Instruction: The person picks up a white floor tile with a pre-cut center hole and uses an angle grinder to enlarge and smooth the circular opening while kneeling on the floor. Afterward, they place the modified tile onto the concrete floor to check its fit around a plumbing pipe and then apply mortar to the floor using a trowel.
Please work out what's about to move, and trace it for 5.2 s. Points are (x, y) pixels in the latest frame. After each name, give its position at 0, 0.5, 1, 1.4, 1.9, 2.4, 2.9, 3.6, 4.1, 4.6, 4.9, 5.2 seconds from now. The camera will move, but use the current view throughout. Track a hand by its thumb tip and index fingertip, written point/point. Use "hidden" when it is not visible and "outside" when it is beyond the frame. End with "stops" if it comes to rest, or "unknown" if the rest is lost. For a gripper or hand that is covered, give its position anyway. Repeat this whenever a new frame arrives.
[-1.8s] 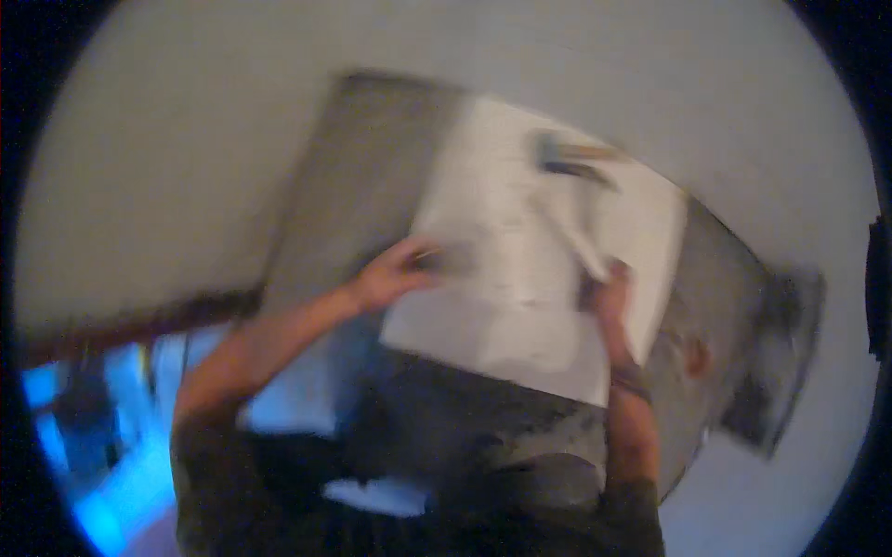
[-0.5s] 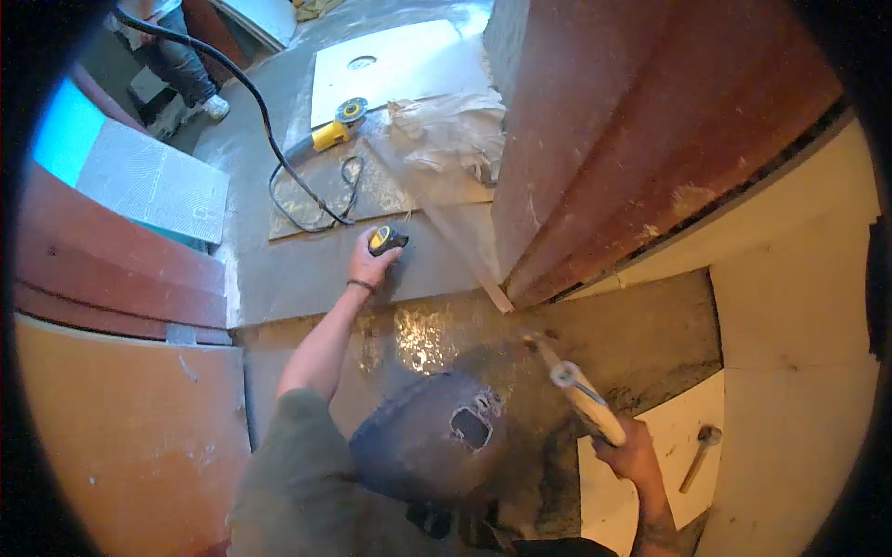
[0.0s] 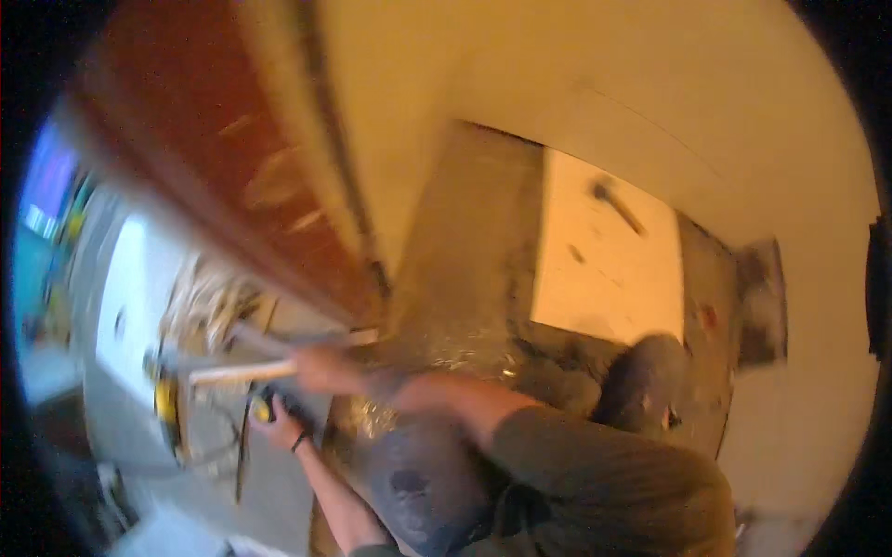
black and yellow tape measure: (263, 407) (283, 377) (292, 363) stops
bundle of long pale hand tools: (258, 365) (305, 347) stops
mallet with wooden handle: (615, 203) (615, 203) (612, 212) (582, 259) (299, 395) (301, 384) stops
large plain white floor tile: (609, 253) (609, 253) (609, 253) (609, 253) (609, 253) (609, 253) (609, 253) (628, 273) (620, 271) stops
left hand: (277, 391)/(254, 401) (274, 405)/(248, 409) (363, 487)/(340, 489) (400, 449)/(387, 441) (265, 379)/(280, 370) (285, 367)/(294, 365) (472, 335)/(472, 323) (527, 316)/(503, 324) (501, 318)/(481, 324) (515, 321)/(505, 331) (528, 318)/(514, 331) (524, 324)/(504, 336)
right hand: (308, 368)/(304, 362) (498, 316)/(492, 304) (628, 239)/(633, 238) (619, 284)/(610, 270) (428, 410)/(392, 396) (687, 342)/(690, 341) (669, 362)/(672, 365) (674, 354)/(675, 364) (670, 354)/(668, 365) (673, 356)/(672, 366) (670, 362)/(670, 370) (674, 357)/(666, 369)

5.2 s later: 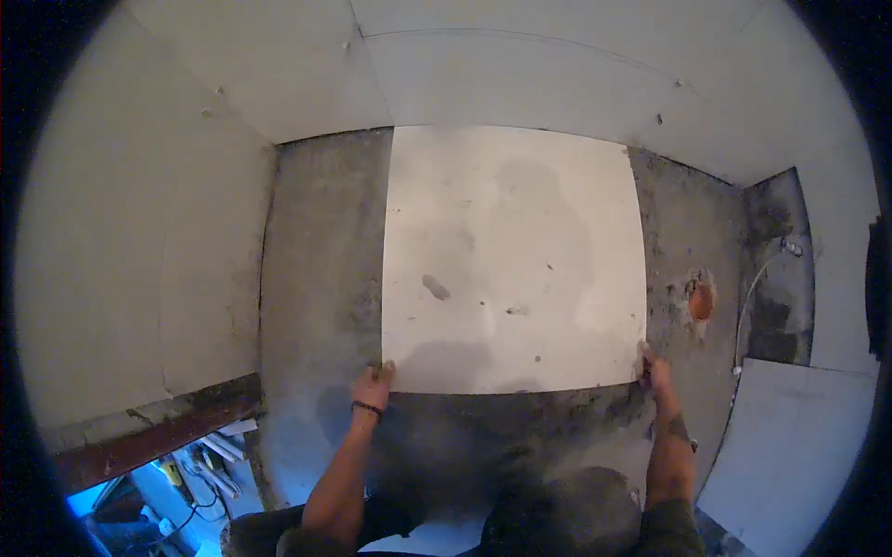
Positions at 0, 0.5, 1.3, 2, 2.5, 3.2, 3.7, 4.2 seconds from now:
large plain white floor tile: (513, 256) (514, 260) (531, 260) (554, 83) (533, 183) (370, 370) (123, 319) (125, 274)
left hand: (385, 370)/(374, 382) (394, 348)/(380, 355) (351, 334)/(344, 336) (261, 10)/(265, 21) (320, 169)/(317, 211) outside outside (196, 520)/(209, 535)
right hand: (635, 346)/(628, 358) (635, 336)/(635, 351) (692, 344)/(693, 341) (773, 114)/(764, 113) (741, 235)/(741, 255) (825, 101)/(814, 105) outside (188, 32)/(204, 24)

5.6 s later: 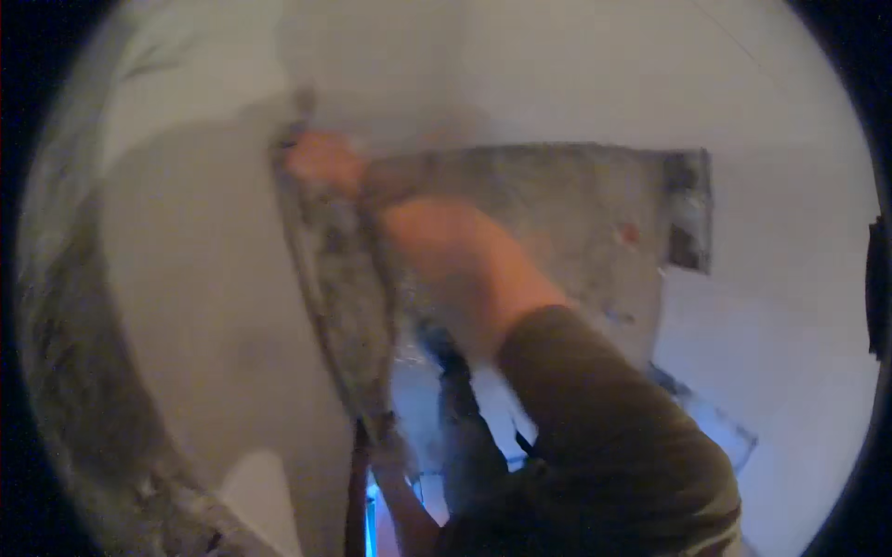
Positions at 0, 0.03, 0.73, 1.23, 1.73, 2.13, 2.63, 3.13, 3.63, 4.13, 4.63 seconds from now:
large plain white floor tile: (341, 285) (349, 291) (356, 289) (370, 302) (370, 302) (370, 302) (370, 302) (370, 302) (370, 302) (370, 302) hidden
left hand: (392, 420)/(386, 410) (387, 420)/(384, 410) (366, 414)/(372, 406) (511, 509)/(516, 506) (475, 525)/(470, 526) (505, 519)/(502, 516) (481, 517)/(476, 511) (360, 527)/(353, 514) (412, 510)/(405, 501) (367, 555)/(360, 550) outside/(336, 556)
right hand: (302, 157)/(305, 152) (301, 164)/(305, 160) (599, 274)/(589, 252) (670, 345)/(665, 336) (555, 364)/(545, 346) (545, 383)/(542, 370) (573, 382)/(573, 372) (608, 446)/(607, 443) (609, 452)/(610, 448) (531, 434)/(534, 423) (450, 482)/(450, 469)

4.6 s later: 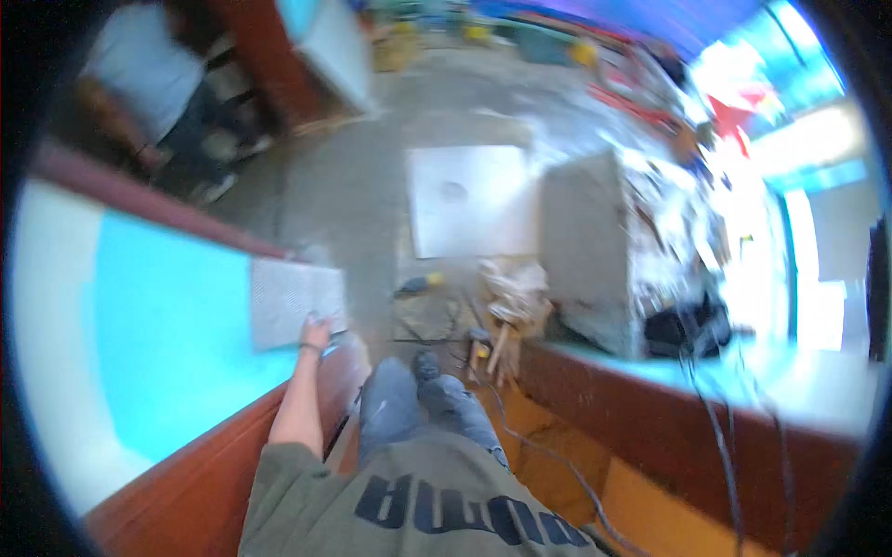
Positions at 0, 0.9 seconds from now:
left hand: (325, 318)/(312, 308) (262, 188)/(258, 205)
right hand: (510, 476)/(512, 472) (396, 118)/(400, 123)

